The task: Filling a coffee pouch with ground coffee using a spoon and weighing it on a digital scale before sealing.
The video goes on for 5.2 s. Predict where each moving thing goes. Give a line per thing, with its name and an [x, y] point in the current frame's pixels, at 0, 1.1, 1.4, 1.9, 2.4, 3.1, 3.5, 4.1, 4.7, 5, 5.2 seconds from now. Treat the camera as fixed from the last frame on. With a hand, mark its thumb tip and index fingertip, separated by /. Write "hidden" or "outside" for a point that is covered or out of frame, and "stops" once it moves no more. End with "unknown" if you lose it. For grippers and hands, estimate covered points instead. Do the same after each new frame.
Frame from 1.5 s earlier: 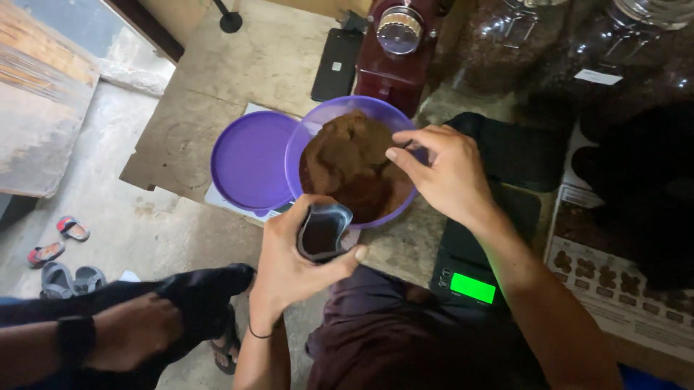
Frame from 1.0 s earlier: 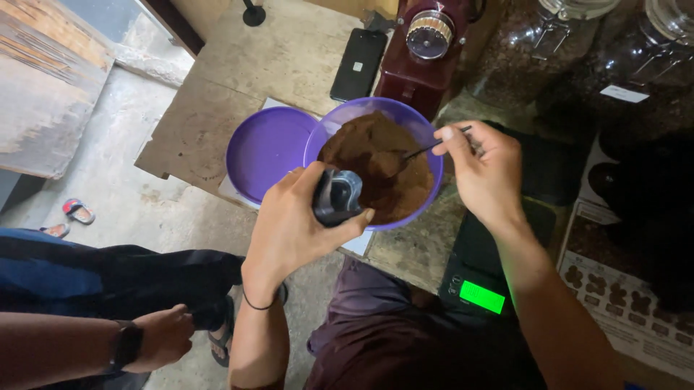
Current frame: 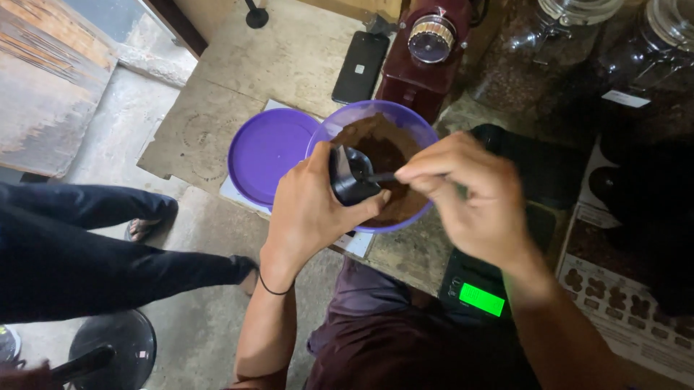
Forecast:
black spoon: [388, 177] [407, 166] stops
black coffee pouch: [352, 177] [475, 232] [533, 219] [550, 205] [551, 226] [544, 230] [533, 229] [534, 225] [536, 228] [545, 232] [525, 237]
left hand: [385, 196]/[336, 175] [538, 266]/[475, 205] [587, 249]/[527, 197] [601, 238]/[541, 186] [527, 222]/[524, 221] [510, 226]/[514, 218] [472, 209]/[484, 203] [475, 206]/[485, 199] [485, 213]/[490, 192] [592, 275]/[552, 175] [591, 282]/[534, 180]
right hand: [413, 172]/[400, 177] [600, 238]/[534, 162] [659, 243]/[577, 179] [571, 253]/[588, 216] [572, 238]/[578, 237] [563, 246]/[566, 239] [597, 243]/[576, 262] [599, 241]/[577, 260] [613, 250]/[594, 244] [569, 250]/[562, 250] [539, 261]/[535, 267]

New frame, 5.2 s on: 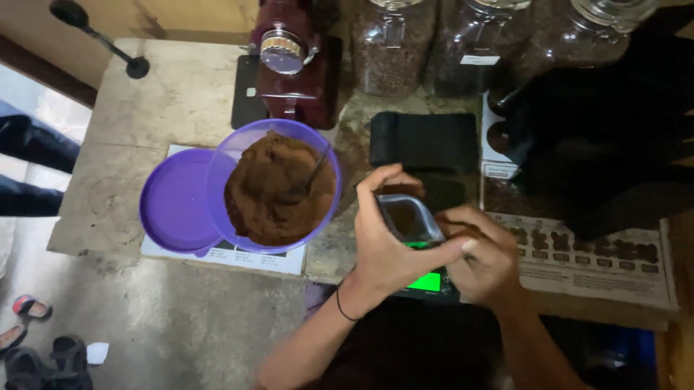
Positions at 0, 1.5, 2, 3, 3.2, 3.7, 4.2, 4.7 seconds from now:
black spoon: [314, 173] [311, 152] [249, 220] [309, 173] stops
black coffee pouch: [410, 220] [222, 223] [223, 221] [283, 242] [356, 231] [440, 202] [446, 199] [444, 198]
left hand: [468, 247]/[395, 166] [255, 233]/[209, 223] [258, 232]/[212, 216] [331, 254]/[272, 220] [407, 264]/[338, 204] [408, 203]/[410, 201] [411, 202]/[416, 192] [378, 199]/[381, 179]
right hand: [433, 237]/[434, 243] [312, 129]/[311, 134] [238, 218]/[227, 224] [331, 281]/[338, 254] [378, 252]/[374, 244] [468, 200]/[469, 197] [470, 211]/[476, 198] [498, 195]/[484, 206]

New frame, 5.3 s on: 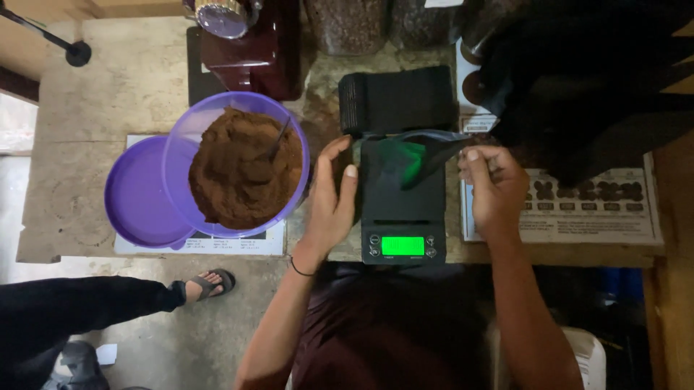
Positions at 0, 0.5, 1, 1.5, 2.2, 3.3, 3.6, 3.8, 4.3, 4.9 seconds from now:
black spoon: [275, 146] [275, 146] [275, 146] [267, 155] [267, 124] [273, 146] [278, 149] stops
black coffee pouch: [420, 156] [402, 166] [290, 239] [185, 259] [191, 223] [168, 238] [236, 227] [314, 209] [411, 155] [412, 160]
left hand: [350, 168]/[348, 142] [440, 197]/[378, 117] [336, 256]/[293, 207] [228, 263]/[185, 235] [227, 229]/[175, 206] [223, 241]/[165, 211] [301, 245]/[227, 199] [375, 231]/[300, 180] [376, 162]/[375, 154] [367, 168]/[370, 157]
right hand: [474, 152]/[467, 154] [432, 168]/[432, 171] [327, 171]/[321, 160] [250, 149]/[250, 151] [261, 87]/[266, 94] [257, 151]/[253, 131] [311, 224]/[304, 205] [349, 239]/[350, 222] [442, 158]/[444, 145] [435, 165]/[441, 159]

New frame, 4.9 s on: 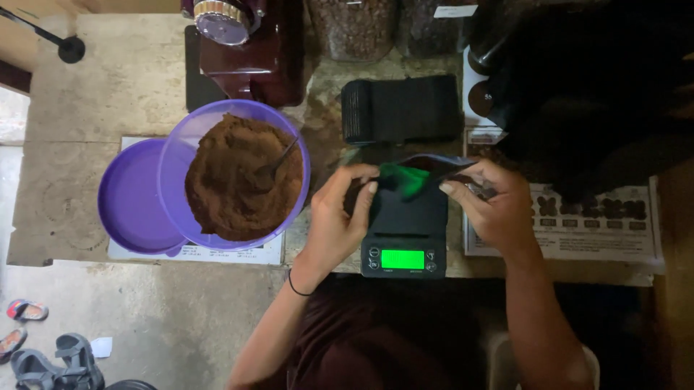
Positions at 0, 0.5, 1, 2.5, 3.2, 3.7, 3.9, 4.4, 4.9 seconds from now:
black coffee pouch: [418, 177] [423, 177] [423, 176] [420, 180] [419, 163] [413, 182] [414, 186] [460, 204] [577, 208]
left hand: [371, 184]/[375, 174] [349, 173]/[356, 155] [349, 173]/[356, 153] [398, 160]/[407, 156] [409, 170]/[405, 167] [403, 160]/[406, 157] [412, 165]/[414, 171] [445, 187]/[454, 195] [554, 228]/[543, 209]
right hand: [441, 181]/[448, 175] [490, 154]/[480, 177] [486, 154]/[475, 178] [437, 148]/[436, 166] [430, 171]/[433, 160] [426, 162]/[429, 176] [432, 166]/[438, 183] [484, 192]/[492, 203] [634, 204]/[629, 209]

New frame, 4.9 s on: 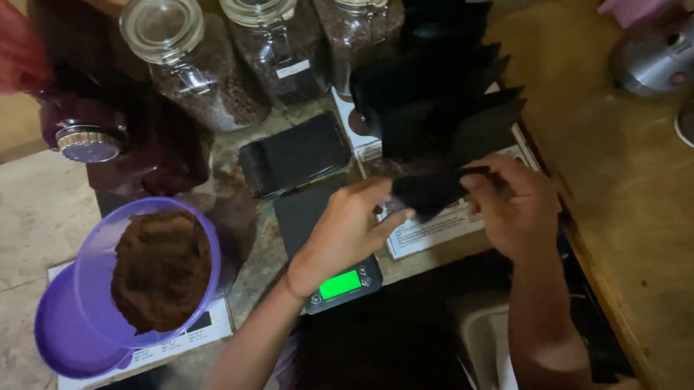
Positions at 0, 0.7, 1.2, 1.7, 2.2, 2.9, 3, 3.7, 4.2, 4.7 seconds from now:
black coffee pouch: [432, 193] [492, 169] [494, 163] [493, 170] stops
black coffee pouch: [295, 154] [295, 154] [295, 154] [295, 154] [295, 154] [285, 158] [286, 157] [275, 148] [278, 151] [284, 148]
left hand: [408, 219]/[396, 206] [457, 194]/[454, 194] [456, 196]/[451, 184] [377, 198]/[367, 209] [257, 181]/[250, 168] [264, 173]/[241, 154] [263, 174]/[241, 156] [246, 165]/[245, 163] [242, 163]/[245, 168] [256, 164]/[250, 172]
right hand: [468, 174]/[468, 179] [493, 189]/[510, 167] [487, 197]/[512, 162] [487, 201]/[483, 221] [298, 165]/[292, 158] [291, 165]/[286, 132] [290, 166]/[288, 134] [269, 161]/[257, 154] [266, 173]/[254, 166] [276, 172]/[265, 172]

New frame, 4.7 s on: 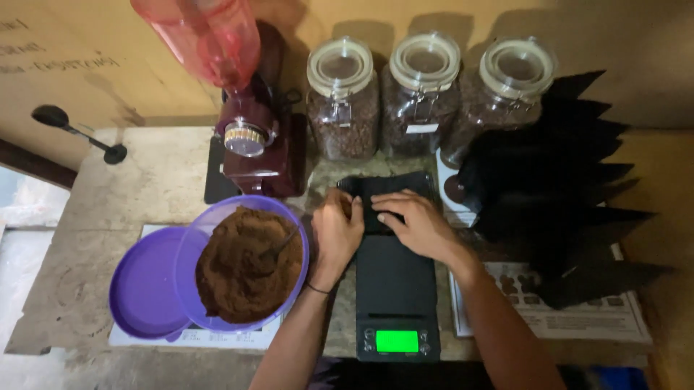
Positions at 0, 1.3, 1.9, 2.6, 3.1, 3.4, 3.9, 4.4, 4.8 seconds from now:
black coffee pouch: [385, 192] [385, 191] [394, 185] [394, 183] [384, 183] [376, 179] [371, 180] [364, 187] [365, 186]
left hand: [359, 199]/[350, 203] [365, 199]/[361, 206] [375, 195]/[374, 196] [375, 197]/[377, 196] [371, 195]/[373, 202] [378, 204]/[375, 211] [378, 207]/[373, 217] [376, 207]/[372, 225] [374, 209]/[378, 222]
right hand: [382, 213]/[370, 209] [371, 209]/[371, 211] [388, 200]/[382, 207] [386, 199]/[379, 192] [378, 210]/[376, 193] [387, 212]/[381, 199] [386, 210]/[382, 213] [387, 206]/[381, 211] [384, 210]/[381, 217]

